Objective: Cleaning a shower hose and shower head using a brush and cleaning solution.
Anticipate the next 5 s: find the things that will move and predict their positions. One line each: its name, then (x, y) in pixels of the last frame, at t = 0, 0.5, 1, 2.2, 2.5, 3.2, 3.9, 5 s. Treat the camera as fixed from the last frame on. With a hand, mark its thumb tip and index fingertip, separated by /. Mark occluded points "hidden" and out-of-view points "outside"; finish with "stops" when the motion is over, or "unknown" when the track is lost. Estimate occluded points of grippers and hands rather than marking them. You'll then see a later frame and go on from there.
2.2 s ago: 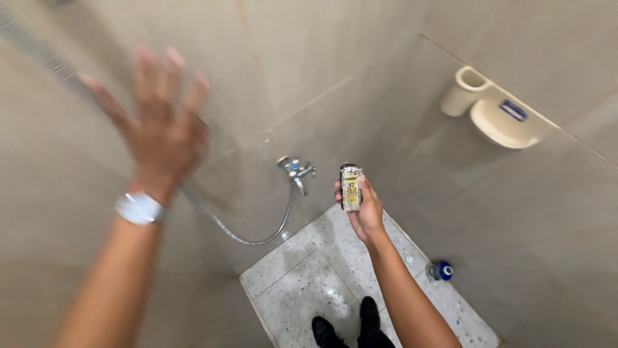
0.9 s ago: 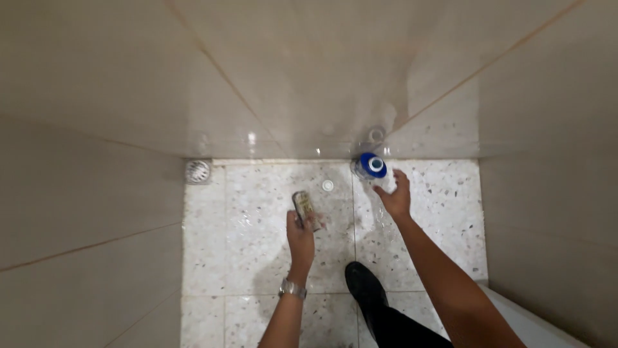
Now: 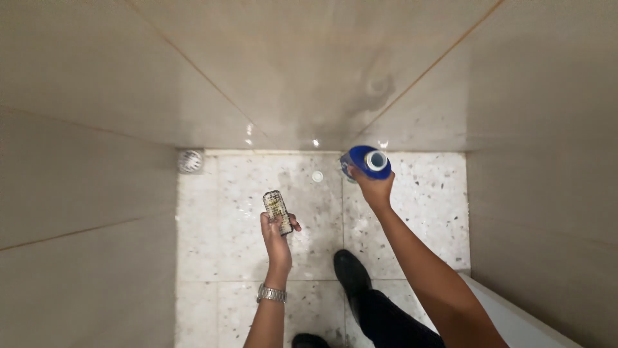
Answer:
black scrub brush with white and yellow bristles: (277, 212) outside hidden hidden hidden hidden hidden hidden
left hand: (278, 217)/(280, 216) outside unknown

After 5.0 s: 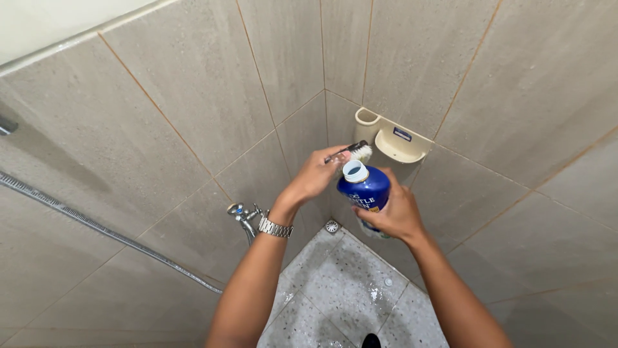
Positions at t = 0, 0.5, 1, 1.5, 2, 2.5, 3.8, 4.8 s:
black scrub brush with white and yellow bristles: (351, 153) (338, 161) (335, 166) (320, 163) (318, 163) (295, 159) (318, 178) (324, 197)
blue bottle of cleaning solution: (368, 196) (378, 173) (356, 201) (353, 193) (355, 187) (357, 183) (352, 188) (378, 173)
left hand: (348, 154)/(356, 149) (328, 154)/(340, 151) (324, 154)/(337, 154) (310, 157)/(325, 149) (327, 181)/(337, 149) (292, 150)/(288, 148) (302, 175)/(314, 160) (308, 200)/(317, 178)
right hand: (352, 208)/(369, 172) (363, 186)/(391, 153) (344, 220)/(350, 183) (345, 209)/(359, 173) (342, 197)/(352, 163) (345, 193)/(356, 160) (339, 193)/(359, 169) (367, 178)/(361, 161)

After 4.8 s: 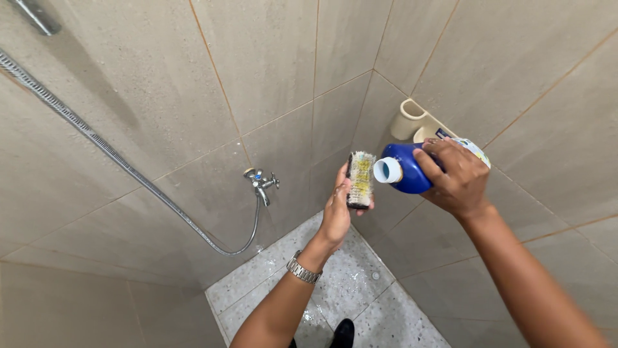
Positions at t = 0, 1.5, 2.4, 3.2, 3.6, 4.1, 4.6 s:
black scrub brush with white and yellow bristles: (360, 180) (363, 162) (362, 164) (363, 161) (358, 168) (357, 217) (349, 255)
blue bottle of cleaning solution: (427, 166) (396, 151) (391, 151) (395, 151) (376, 158) (373, 198) (393, 235)
left hand: (344, 179)/(357, 159) (347, 165)/(359, 143) (345, 166)/(359, 145) (345, 164)/(360, 143) (342, 168)/(356, 148) (345, 212)/(354, 204) (344, 254)/(350, 249)
right hand: (411, 170)/(413, 150) (421, 159)/(405, 132) (418, 154)/(402, 134) (419, 161)/(403, 132) (400, 167)/(417, 130) (372, 229)/(394, 206) (395, 253)/(410, 243)

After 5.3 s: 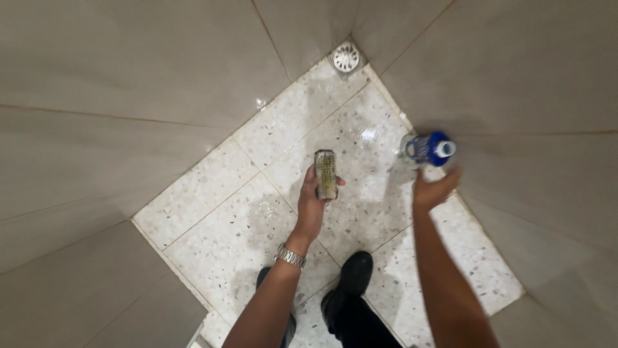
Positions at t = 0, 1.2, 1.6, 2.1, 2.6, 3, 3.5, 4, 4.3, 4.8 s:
black scrub brush with white and yellow bristles: (325, 175) (147, 26) (113, 22) (126, 36) (190, 64) outside hidden hidden hidden hidden
left hand: (314, 176)/(329, 161) outside outside outside outside unknown
right hand: (419, 164)/(462, 162) (131, 2)/(166, 8) outside/(128, 4) (109, 14)/(136, 16) (176, 43)/(197, 37) outside unknown

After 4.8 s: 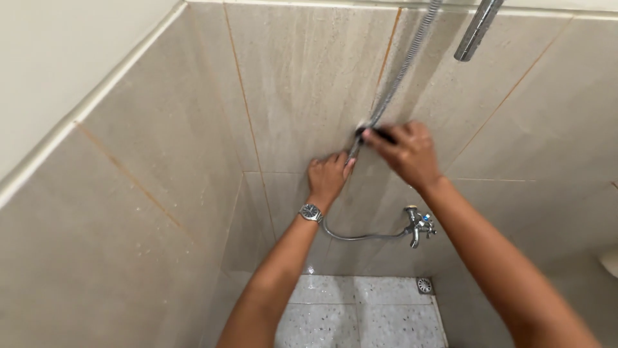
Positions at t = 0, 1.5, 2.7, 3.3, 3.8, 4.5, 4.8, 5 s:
black scrub brush with white and yellow bristles: (377, 134) (382, 100) (366, 122) (393, 77) (389, 89) (392, 189) (393, 198) (404, 168)
flexible metal shower hose: (356, 147) (355, 147) (351, 153) (350, 153) (351, 155) (363, 163) (372, 181) (386, 200)
left hand: (354, 159)/(344, 158) (355, 162)/(343, 169) (357, 166)/(345, 175) (356, 170)/(340, 181) (355, 174)/(340, 182) (364, 187)/(358, 188) (379, 225)/(376, 216) (390, 239)/(389, 240)
right hand: (383, 143)/(368, 131) (384, 110)/(371, 99) (374, 130)/(359, 121) (389, 92)/(383, 76) (382, 100)/(377, 89) (397, 184)/(405, 172) (373, 206)/(386, 182) (389, 181)/(398, 156)

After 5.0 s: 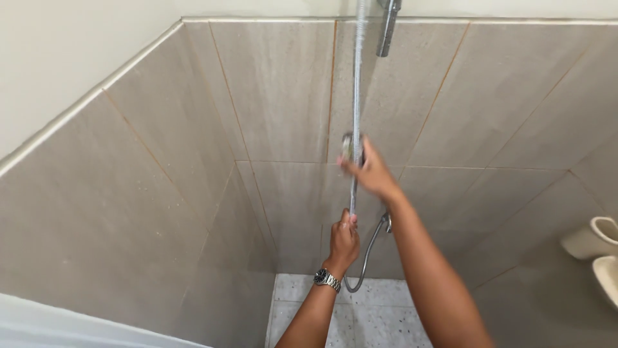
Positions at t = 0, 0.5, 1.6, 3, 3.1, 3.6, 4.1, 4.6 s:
black scrub brush with white and yellow bristles: (351, 151) (368, 171) (372, 175) (358, 127) (340, 193) (348, 136) (378, 97) (370, 144)
flexible metal shower hose: (354, 189) (364, 206) (360, 189) (343, 194) (333, 191) (333, 191) (352, 191) (352, 202)
left hand: (352, 218)/(352, 219) (358, 232)/(358, 239) (355, 212)/(353, 214) (351, 238)/(352, 241) (345, 234)/(348, 236) (334, 237)/(341, 245) (342, 236)/(345, 245) (341, 245)/(345, 249)
right hand: (339, 161)/(347, 142) (354, 176)/(364, 159) (356, 177)/(370, 164) (345, 141)/(364, 112) (332, 203)/(346, 173) (333, 148)/(354, 116) (356, 109)/(371, 89) (349, 152)/(366, 137)

